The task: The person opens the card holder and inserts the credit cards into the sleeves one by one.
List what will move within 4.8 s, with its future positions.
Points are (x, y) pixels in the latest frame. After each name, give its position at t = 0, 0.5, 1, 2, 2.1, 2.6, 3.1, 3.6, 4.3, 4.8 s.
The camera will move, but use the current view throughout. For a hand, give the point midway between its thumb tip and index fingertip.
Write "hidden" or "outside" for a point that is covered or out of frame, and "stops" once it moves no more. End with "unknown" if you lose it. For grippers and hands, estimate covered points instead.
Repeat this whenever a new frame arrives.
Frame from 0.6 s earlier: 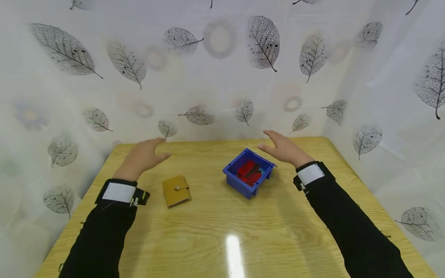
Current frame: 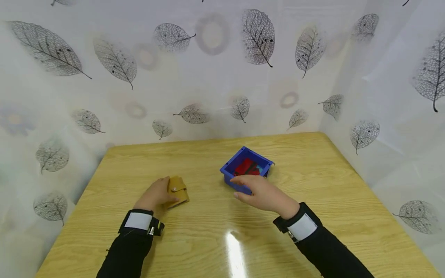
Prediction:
mustard yellow card holder: (177, 192) (215, 213) (226, 212) (225, 193) (225, 191) (226, 191) (212, 190) stops
blue plastic bin: (247, 169) (247, 169) (247, 169) (249, 156) stops
left hand: (173, 190) (212, 211) (228, 213) (223, 192) (224, 190) (221, 187) (190, 197) (189, 199) (226, 179) (198, 181)
right hand: (231, 188) (224, 214) (230, 218) (232, 184) (234, 182) (250, 189) stops

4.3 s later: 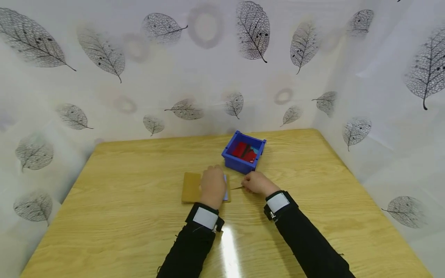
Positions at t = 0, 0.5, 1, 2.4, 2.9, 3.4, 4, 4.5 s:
left hand: (220, 176) (191, 179) (187, 184) (205, 178) (186, 188) (209, 177) (221, 180) (218, 178)

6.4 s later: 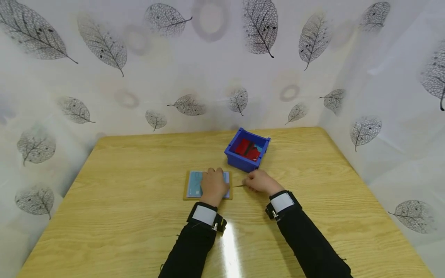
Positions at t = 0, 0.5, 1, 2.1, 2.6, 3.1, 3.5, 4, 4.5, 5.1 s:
mustard yellow card holder: (207, 185) (213, 186) (211, 185) (211, 186) (211, 187) (211, 187) (218, 189) (217, 191) (217, 191) (221, 189)
red VIP credit card: (242, 147) (242, 147) (242, 147) (242, 147) (239, 148) (239, 148) (243, 143) (224, 151) (216, 172) (211, 184)
left hand: (224, 180) (210, 172) (193, 181) (194, 184) (194, 184) (194, 184) (200, 186) (208, 160) (210, 167) (205, 180)
right hand: (246, 185) (245, 183) (245, 183) (242, 149) (243, 154) (244, 151) (243, 143) (228, 143) (220, 163) (234, 190)

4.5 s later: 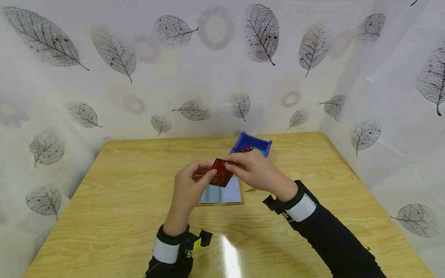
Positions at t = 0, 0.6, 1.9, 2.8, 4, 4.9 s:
mustard yellow card holder: (221, 192) (224, 191) (227, 191) (223, 191) (232, 192) (230, 192)
red VIP credit card: (220, 173) (214, 185) (220, 189) (232, 189) (242, 191) (237, 188)
left hand: (214, 169) (208, 182) (214, 184) (227, 185) (217, 196) (217, 196)
right hand: (223, 165) (236, 192) (238, 193) (239, 193) (241, 190) (233, 180)

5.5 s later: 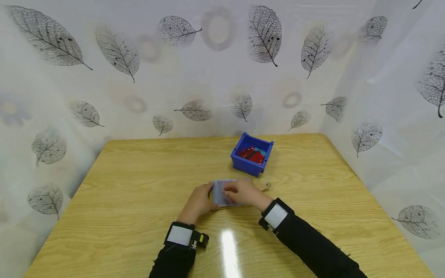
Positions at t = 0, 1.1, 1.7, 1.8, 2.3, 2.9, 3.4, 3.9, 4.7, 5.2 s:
red card with black stripe: (251, 155) (251, 155) (251, 155) (251, 155) (243, 154) (243, 153) (247, 143) (240, 162) (240, 192) (240, 192)
right hand: (223, 193) (227, 186) (246, 144) (246, 147) (248, 157) (245, 154) (249, 139) (245, 160) (244, 189) (244, 190)

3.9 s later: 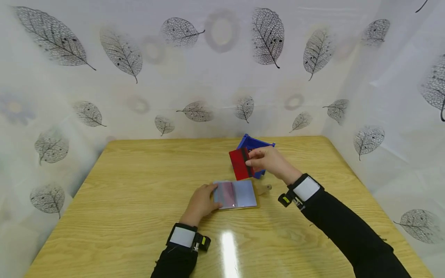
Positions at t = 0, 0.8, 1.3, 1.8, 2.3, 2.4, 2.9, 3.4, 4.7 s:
red card with black stripe: (241, 164) (241, 193) (241, 193) (235, 193) (230, 193) (228, 193) (226, 194) stops
right hand: (246, 162) (245, 191) (245, 191) (242, 191) (233, 193) (232, 192) (234, 192) (230, 192) (252, 158)

